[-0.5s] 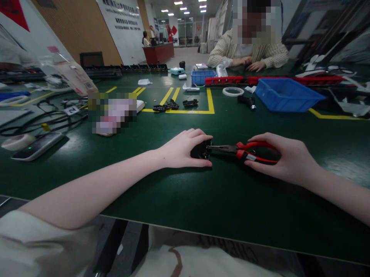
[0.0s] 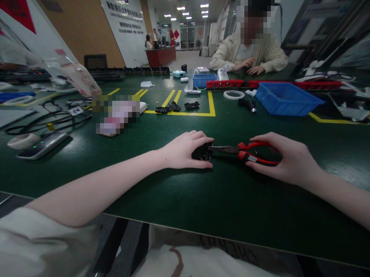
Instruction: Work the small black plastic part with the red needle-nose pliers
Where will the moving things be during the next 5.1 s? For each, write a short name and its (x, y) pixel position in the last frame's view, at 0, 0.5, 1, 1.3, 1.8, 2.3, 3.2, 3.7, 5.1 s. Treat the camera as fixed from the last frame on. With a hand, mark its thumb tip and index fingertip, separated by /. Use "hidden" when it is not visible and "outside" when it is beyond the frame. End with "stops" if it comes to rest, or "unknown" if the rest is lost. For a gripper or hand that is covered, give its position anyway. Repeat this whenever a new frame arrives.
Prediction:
left hand: (211, 168)/(215, 141) (211, 167)/(214, 139) (211, 166)/(214, 138) (211, 166)/(215, 139) (212, 168)/(216, 141) (211, 167)/(216, 141) (211, 167)/(212, 150) (209, 165)/(215, 149) (211, 161)/(212, 144)

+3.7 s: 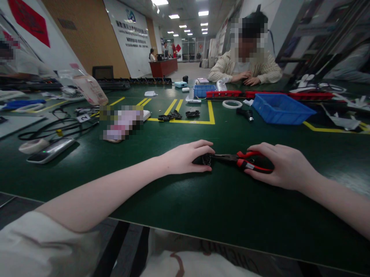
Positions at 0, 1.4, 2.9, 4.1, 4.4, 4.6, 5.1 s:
red needle-nose pliers: (240, 158) (239, 155) (242, 154) (231, 130) (232, 131) (232, 133) (229, 135)
small black plastic part: (204, 159) (204, 155) (202, 152) (204, 138) (206, 141) (207, 144) (204, 142)
left hand: (209, 171)/(215, 156) (211, 167)/(212, 151) (210, 164)/(210, 149) (213, 149)/(210, 136) (216, 151)/(217, 129) (218, 159)/(219, 130) (213, 158)/(219, 137)
right hand: (246, 169)/(248, 153) (245, 166)/(246, 150) (248, 164)/(242, 146) (234, 130)/(226, 126) (232, 132)/(228, 130) (230, 134)/(228, 133) (227, 136)/(227, 135)

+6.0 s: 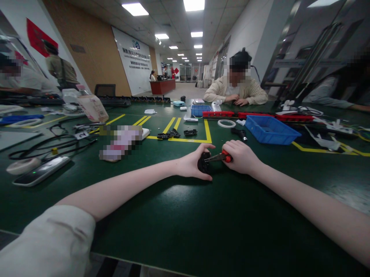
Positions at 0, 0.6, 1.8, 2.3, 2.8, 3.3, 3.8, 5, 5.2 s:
left hand: (212, 181)/(215, 148) (217, 176)/(206, 152) (214, 175)/(202, 163) stops

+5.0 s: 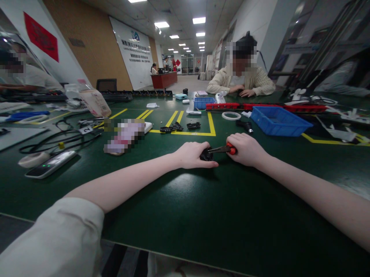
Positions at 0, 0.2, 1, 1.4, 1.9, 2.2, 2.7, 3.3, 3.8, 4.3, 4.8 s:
small black plastic part: (206, 155) (206, 154) (207, 153) (207, 152) (206, 155) (206, 155) (207, 153) (207, 153) (209, 163) (211, 170) (209, 170)
left hand: (218, 166)/(208, 154) (218, 165)/(207, 155) (217, 168)/(210, 144) (217, 168)/(210, 143) (219, 166)/(208, 154) (219, 166)/(207, 154) (217, 169)/(211, 144) (218, 164)/(211, 150) (214, 179)/(220, 158) (213, 187)/(219, 163) (215, 188)/(215, 167)
right hand: (229, 150)/(229, 150) (229, 150)/(229, 149) (229, 151)/(230, 150) (228, 151)/(230, 150) (228, 151)/(229, 150) (228, 151)/(229, 150) (228, 151)/(229, 150) (228, 150)/(229, 148) (224, 149)/(226, 143) (227, 161)/(220, 157) (220, 171)/(215, 170)

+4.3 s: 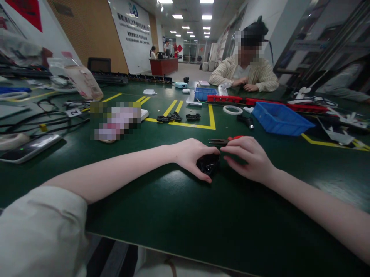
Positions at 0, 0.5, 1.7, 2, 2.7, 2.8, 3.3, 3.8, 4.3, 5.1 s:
right hand: (226, 156)/(220, 152) (218, 166)/(213, 165) (224, 162)/(214, 165) (223, 159)/(214, 161) (220, 161)/(215, 161) (220, 162)/(214, 161) (218, 163)/(214, 165) (219, 163)/(215, 163) (221, 161)/(213, 164) (217, 163)/(212, 160)

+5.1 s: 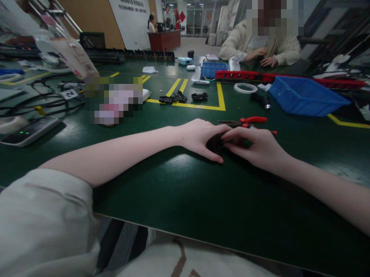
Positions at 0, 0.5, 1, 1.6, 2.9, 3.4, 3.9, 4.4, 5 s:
red needle-nose pliers: (244, 123) (244, 123) (244, 123) (244, 123) (244, 123) (246, 125) (252, 128) (249, 132) (248, 132)
small black plastic part: (216, 145) (216, 145) (216, 145) (216, 144) (215, 144) (215, 128) (214, 132) (213, 135) (214, 136)
left hand: (222, 162)/(231, 136) (222, 163)/(223, 143) (222, 163)/(221, 142) (222, 162)/(224, 141) (223, 161)/(225, 139) (225, 143)/(226, 124) (223, 143)/(225, 131) (221, 150)/(227, 133) (225, 154)/(221, 131)
right hand: (227, 146)/(222, 144) (228, 146)/(223, 145) (225, 146)/(223, 147) (228, 146)/(223, 148) (231, 144)/(226, 142) (238, 131)/(245, 125) (247, 135)/(248, 126) (243, 139)/(245, 130) (241, 139)/(245, 133)

